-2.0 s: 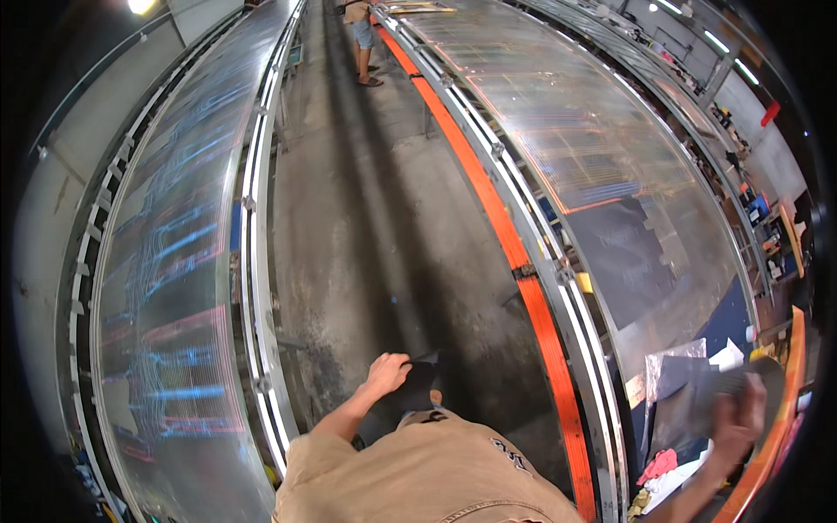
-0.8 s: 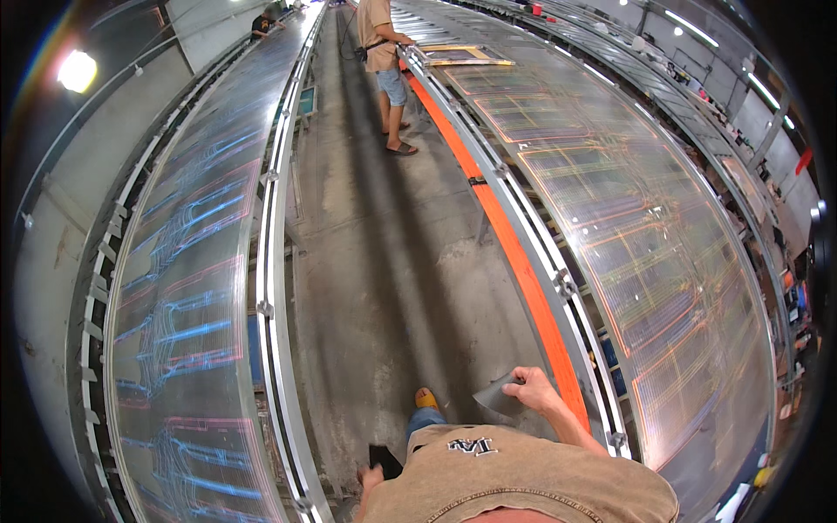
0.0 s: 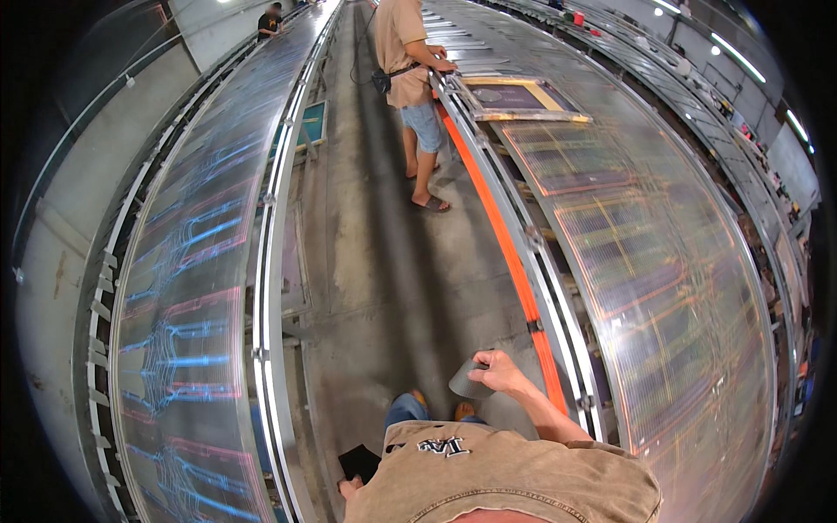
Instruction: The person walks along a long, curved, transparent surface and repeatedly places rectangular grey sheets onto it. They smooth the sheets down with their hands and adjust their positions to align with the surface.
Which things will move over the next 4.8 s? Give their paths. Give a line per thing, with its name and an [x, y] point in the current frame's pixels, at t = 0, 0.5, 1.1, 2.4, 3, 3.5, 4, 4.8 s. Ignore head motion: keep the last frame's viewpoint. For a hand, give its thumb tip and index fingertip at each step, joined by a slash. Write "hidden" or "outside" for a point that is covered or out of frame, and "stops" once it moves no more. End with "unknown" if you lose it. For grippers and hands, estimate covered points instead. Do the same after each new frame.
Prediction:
dark grey rectangular sheet: [360, 463] [347, 329] [315, 183] [321, 56] [340, 31] [340, 22] [346, 17] [337, 39]
small light grey sheet: [471, 380] [421, 258] [370, 150] [378, 103] hidden hidden [388, 44] [371, 26]
left hand: [356, 475]/[346, 478] [338, 324]/[333, 330] [305, 185]/[302, 191] [316, 57]/[315, 59] [334, 34]/[335, 34] [338, 23]/[337, 23] [341, 18]/[342, 19] [335, 38]/[334, 40]
right hand: [469, 376]/[474, 372] [424, 254]/[431, 254] [370, 147]/[375, 147] [378, 101]/[381, 103] [397, 69]/[401, 70] [391, 47]/[391, 48] [392, 44]/[393, 44] [373, 25]/[374, 27]

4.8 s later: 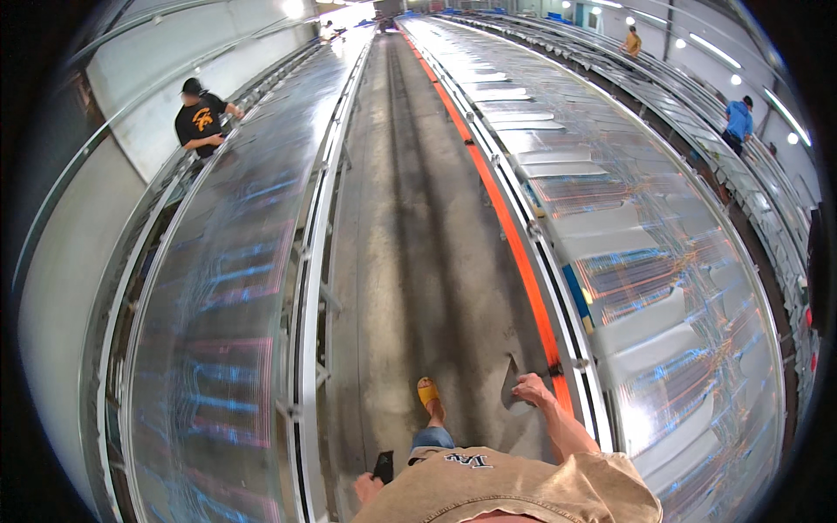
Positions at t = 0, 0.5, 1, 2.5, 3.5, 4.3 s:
dark grey rectangular sheet: [383, 467] [372, 311] [355, 265] [385, 90] [397, 93] [394, 96]
small light grey sheet: [510, 383] [482, 280] [459, 207] [403, 79] [386, 86] [384, 91]
left hand: [376, 473]/[372, 471] [365, 307]/[361, 311] [353, 267]/[350, 272] [387, 88]/[392, 88] [390, 84]/[386, 85] [386, 88]/[382, 90]
right hand: [519, 389]/[521, 387] [518, 367]/[520, 369] [464, 204]/[468, 207] [407, 77]/[407, 79] [505, 73]/[518, 71] [477, 66]/[490, 65]

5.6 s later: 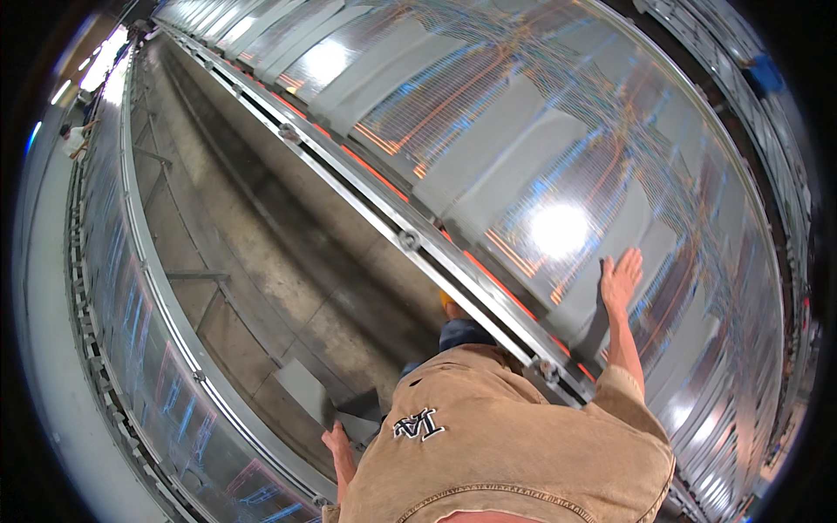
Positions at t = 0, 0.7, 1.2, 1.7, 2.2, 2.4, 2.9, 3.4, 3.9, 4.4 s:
dark grey rectangular sheet: [360, 411] [305, 343] [266, 325] [234, 281] [208, 226] [196, 211] [173, 181] [179, 170] [160, 150] [156, 130]
small light grey sheet: [311, 394] [297, 365] [242, 341] [219, 291] [197, 238] [183, 228] [161, 191] [165, 180] [153, 154] [145, 137]
left hand: [337, 418]/[337, 424] [288, 360]/[288, 372] [241, 336]/[243, 346] [211, 287]/[208, 300] [192, 234]/[191, 248] [185, 216]/[184, 229] [161, 188]/[161, 194] [164, 175]/[161, 188] [151, 151]/[151, 157] [145, 135]/[145, 140]
right hand: [608, 259]/[631, 249] [354, 109]/[371, 83] [383, 71]/[407, 56] [365, 41]/[388, 27] [309, 38]/[328, 27] [285, 51]/[305, 41] [268, 29]/[281, 17] [238, 25]/[247, 15] [222, 40]/[231, 30] [229, 16]/[238, 7]

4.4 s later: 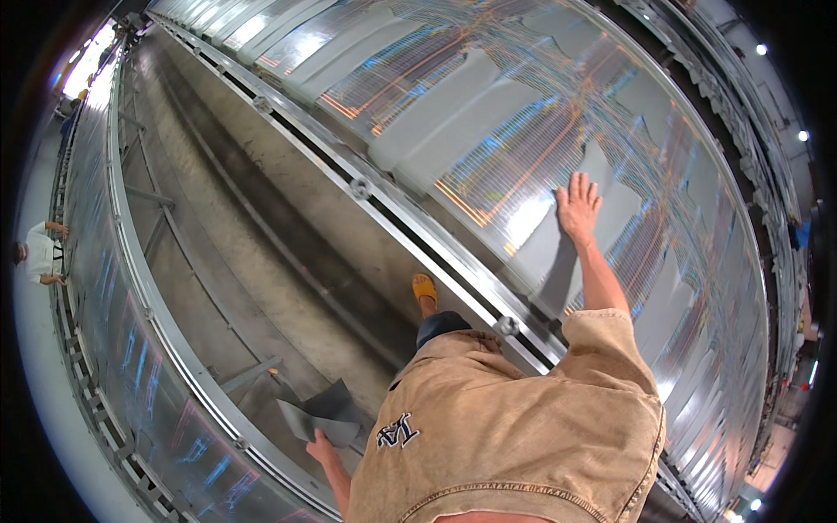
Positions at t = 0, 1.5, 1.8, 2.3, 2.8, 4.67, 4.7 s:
dark grey rectangular sheet: [333, 404] [200, 263] [201, 247] [203, 226] [175, 214] [160, 146] [160, 143]
small light grey sheet: [314, 424] [190, 284] [189, 264] [189, 237] [159, 226] [148, 153] [147, 150]
left hand: [317, 426]/[318, 429] [185, 276]/[188, 287] [208, 301]/[209, 319] [179, 230]/[181, 240] [157, 221]/[157, 231] [144, 150]/[143, 157] [144, 147]/[142, 154]
right hand: [560, 190]/[578, 175] [349, 43]/[364, 28] [357, 29]/[374, 17] [283, 39]/[299, 24] [303, 22]/[322, 11] [221, 28]/[234, 16] [217, 28]/[230, 16]

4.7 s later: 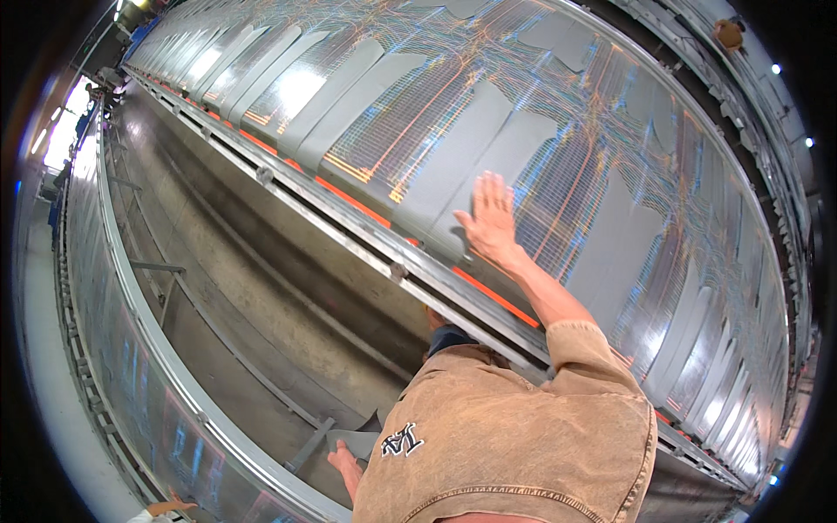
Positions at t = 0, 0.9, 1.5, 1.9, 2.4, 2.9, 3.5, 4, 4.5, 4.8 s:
dark grey rectangular sheet: [371, 425] [281, 349] [241, 304] [233, 292] [224, 279] [187, 253] [190, 232] [184, 217] [155, 165] [139, 90]
small light grey sheet: [352, 443] [289, 388] [226, 318] [226, 342] [211, 293] [173, 265] [173, 241] [168, 227] [146, 170] [125, 106]
left hand: [340, 440]/[339, 447] [288, 390]/[287, 403] [228, 321]/[230, 333] [235, 350]/[237, 362] [211, 304]/[212, 318] [179, 273]/[180, 285] [179, 252]/[179, 266] [171, 239]/[171, 250] [144, 181]/[145, 189] [123, 116]/[121, 131]
right hand: [466, 214]/[490, 184] [435, 168]/[465, 151] [316, 130]/[338, 107] [362, 69]/[388, 57] [268, 91]/[283, 71] [278, 65]/[295, 58] [288, 62]/[303, 48] [305, 45]/[319, 32] [321, 48]/[337, 44] [306, 90]/[319, 81]

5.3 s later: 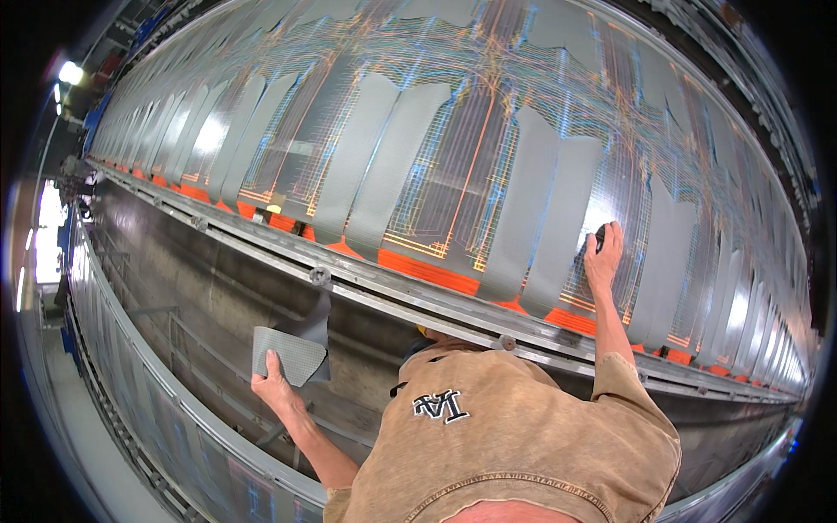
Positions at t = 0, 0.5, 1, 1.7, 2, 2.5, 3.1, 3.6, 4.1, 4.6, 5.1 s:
dark grey rectangular sheet: [311, 335] [360, 376] [272, 229] [358, 168] [365, 162] stops
small light grey sheet: [289, 356] [331, 388] [213, 282] [326, 177] [331, 179] [339, 180] stops
left hand: [269, 352]/[269, 348] [328, 397]/[318, 394] [194, 268]/[187, 257] [320, 177]/[309, 175] [334, 197]/[315, 195] [500, 297]/[495, 298] [513, 299]/[500, 297] [532, 292]/[529, 304] [529, 298]/[527, 307] [513, 307]/[507, 303] [540, 294]/[541, 312]
right hand: [593, 237]/[608, 225] [589, 238]/[605, 225] [586, 239]/[603, 226] [590, 239]/[607, 227] [588, 237]/[604, 225] [581, 238]/[596, 226] [610, 251]/[611, 239] [605, 256]/[602, 251] [555, 299]/[554, 298] [553, 289]/[556, 287] [550, 296]/[557, 302]

